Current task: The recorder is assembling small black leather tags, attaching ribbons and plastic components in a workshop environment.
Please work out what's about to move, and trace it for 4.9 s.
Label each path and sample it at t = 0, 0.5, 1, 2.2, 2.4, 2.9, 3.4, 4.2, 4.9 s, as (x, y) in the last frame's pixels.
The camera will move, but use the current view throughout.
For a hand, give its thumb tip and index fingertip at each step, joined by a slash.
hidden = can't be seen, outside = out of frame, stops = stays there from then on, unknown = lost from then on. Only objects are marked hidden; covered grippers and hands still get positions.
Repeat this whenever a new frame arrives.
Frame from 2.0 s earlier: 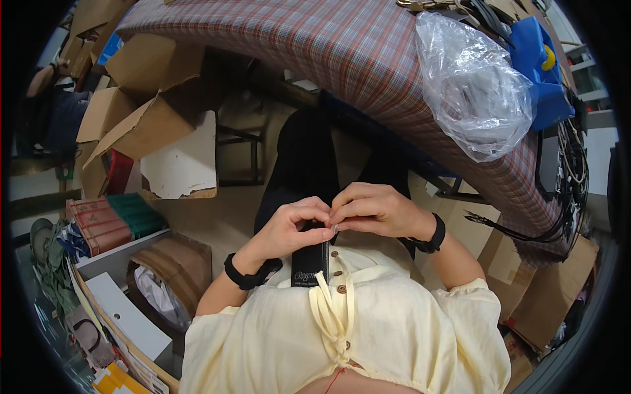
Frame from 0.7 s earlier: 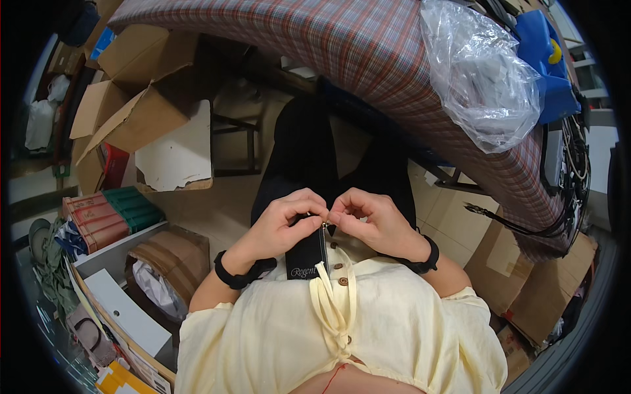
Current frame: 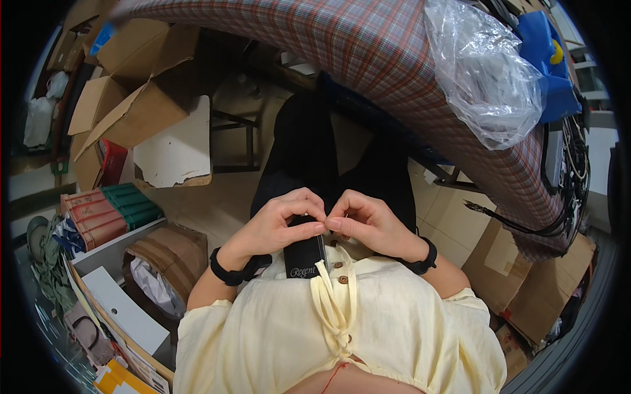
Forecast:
black leather zip pouch: (304, 253) (300, 245) (318, 238) (335, 249) (334, 252) (334, 254) (340, 253) (333, 250) (335, 251)
piece of clear tape: hidden hidden (557, 79) (402, 195) (365, 216) (362, 215) (365, 214) (369, 212) (370, 213)
left hand: (322, 233)/(323, 226) (306, 219)/(308, 213) (324, 197)/(331, 189) (351, 212)/(352, 204) (350, 217)/(351, 209) (353, 221)/(355, 214) (360, 222)/(360, 218) stops
right hand: (332, 225)/(336, 225) (507, 179)/(512, 165) (563, 81)/(555, 82) (375, 225)/(379, 221) (370, 222)/(375, 220) (372, 224)/(374, 217) (380, 221)/(389, 203) (370, 216)/(368, 208) (374, 227)/(368, 212)

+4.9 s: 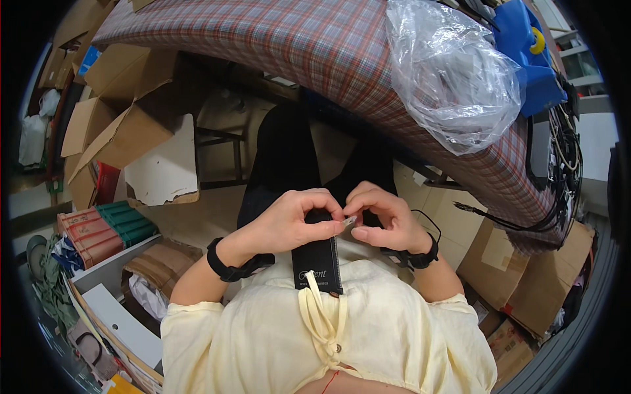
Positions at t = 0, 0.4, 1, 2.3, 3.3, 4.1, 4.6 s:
black leather zip pouch: (315, 260) (316, 262) (314, 261) (317, 269) (311, 253) (301, 221) (286, 225)
piece of clear tape: (349, 221) (346, 220) (342, 220) hidden (334, 225) hidden hidden
left hand: (340, 228)/(340, 224) (341, 231)/(342, 227) (328, 226)/(331, 224) (341, 234)/(341, 233) (310, 232)/(312, 200) (289, 194)/(289, 183) (285, 194)/(285, 186)
right hand: (354, 234)/(346, 219) (355, 236)/(347, 229) (359, 234)/(356, 217) (353, 241)/(346, 232) (343, 231)/(343, 224) (360, 229)/(364, 191) (494, 2)/(492, 2)

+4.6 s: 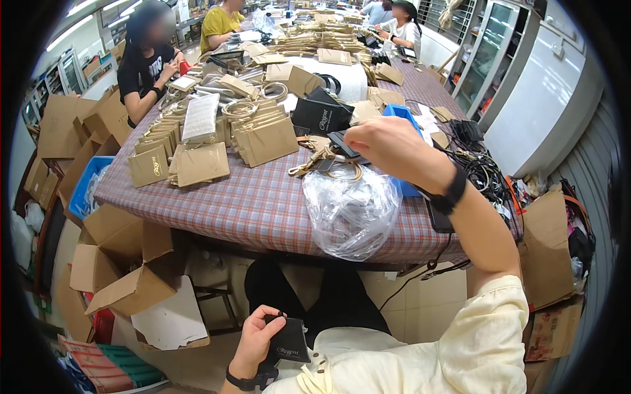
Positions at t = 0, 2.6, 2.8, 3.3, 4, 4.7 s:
black leather zip pouch: (288, 340) (298, 330) (265, 327) (182, 352) (222, 353) (267, 349)
open cardboard box of tan straps: (128, 262) (128, 262) (128, 262) (133, 257) (156, 305) (154, 303)
left hand: (281, 320)/(279, 315) (296, 307)/(295, 304) (260, 304)/(262, 303) (171, 344)/(168, 343) (197, 357)/(192, 351) (254, 328)/(253, 326)

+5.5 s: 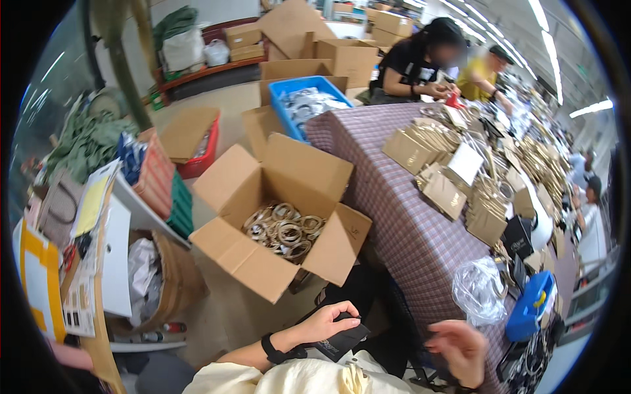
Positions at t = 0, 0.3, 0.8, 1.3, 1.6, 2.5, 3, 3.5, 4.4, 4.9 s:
black leather zip pouch: (340, 341) (355, 331) (364, 315) (372, 317) (365, 316) (366, 324) (366, 328) (366, 335) (366, 330) (384, 334)
bunch of black wristlet straps: hidden hidden (541, 221) (534, 220) (528, 225) (525, 239) (561, 214) (505, 222) (500, 236) (500, 236)
black wristlet strap with clasp and tags: hidden hidden hidden hidden hidden hidden hidden hidden (569, 210) (550, 347)
tan wristlet strap with gold clasp: hidden hidden hidden hidden hidden hidden hidden hidden (546, 246) (537, 323)
left hand: (366, 324)/(364, 322) (375, 317)/(375, 315) (375, 302)/(376, 302) stops
right hand: (444, 347)/(445, 334) (559, 283)/(563, 269) (537, 217)/(541, 223) (535, 226)/(542, 214) (535, 227)/(538, 227) (534, 232)/(533, 227) (579, 208)/(581, 203) (531, 207)/(531, 201) (588, 195)/(587, 196) (558, 337)/(565, 323)

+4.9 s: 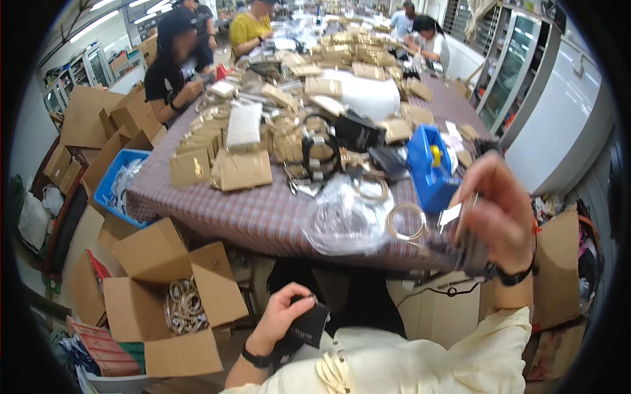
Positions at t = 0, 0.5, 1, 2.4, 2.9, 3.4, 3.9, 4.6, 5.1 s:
black leather zip pouch: (307, 324) (321, 336) (310, 336) (253, 343) (261, 338) (291, 342) (302, 346) (319, 341) (323, 341)
black wristlet strap with clasp and tags: (463, 227) (349, 304) (328, 318) (297, 308) (236, 294) (328, 316) (324, 322) (360, 311) (342, 321)
tan wristlet strap with gold clasp: (408, 223) hidden hidden (348, 295) (343, 306) (413, 148) hidden hidden hidden
left hand: (311, 303)/(310, 298) (322, 315)/(328, 308) (323, 328)/(317, 316) (227, 316)/(229, 312) (224, 307)/(233, 303) (295, 315)/(295, 312) (315, 315)/(318, 314) (325, 320)/(324, 319) (332, 321)/(328, 319)
right hand: (463, 209)/(459, 184) (356, 298)/(352, 291) (338, 322)/(336, 314) (350, 300)/(343, 299) (343, 310)/(346, 310) (428, 97)/(434, 73) (327, 328)/(321, 318) (362, 305)/(355, 301) (346, 319)/(344, 312)

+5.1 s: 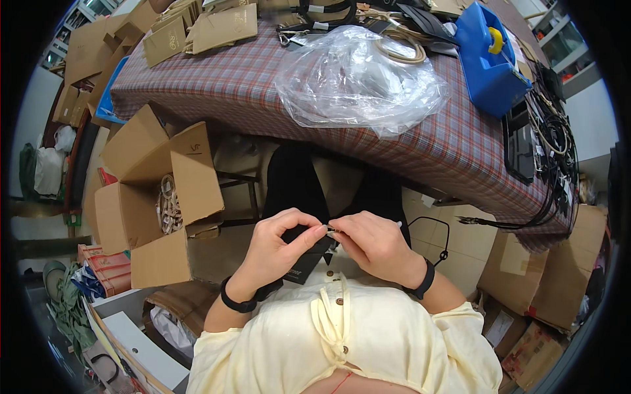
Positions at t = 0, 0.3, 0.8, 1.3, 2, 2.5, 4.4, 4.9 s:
black leather zip pouch: (304, 259) (301, 258) (300, 258) (315, 270) (314, 270) (307, 250) hidden hidden
black wristlet strap with clasp and tags: (333, 236) (340, 240) (328, 226) (334, 241) (334, 253) (318, 206) hidden hidden
left hand: (320, 234)/(317, 229) (322, 235)/(319, 229) (317, 224)/(319, 225) (322, 263)/(324, 233) (316, 257)/(314, 248) (292, 220)/(300, 216) (303, 242)/(274, 201) (292, 245)/(257, 213)
right hand: (339, 234)/(338, 224) (340, 228)/(339, 229) (333, 230)/(330, 220) (343, 247)/(336, 240) (344, 259)/(335, 248) (328, 245)/(336, 240) unknown

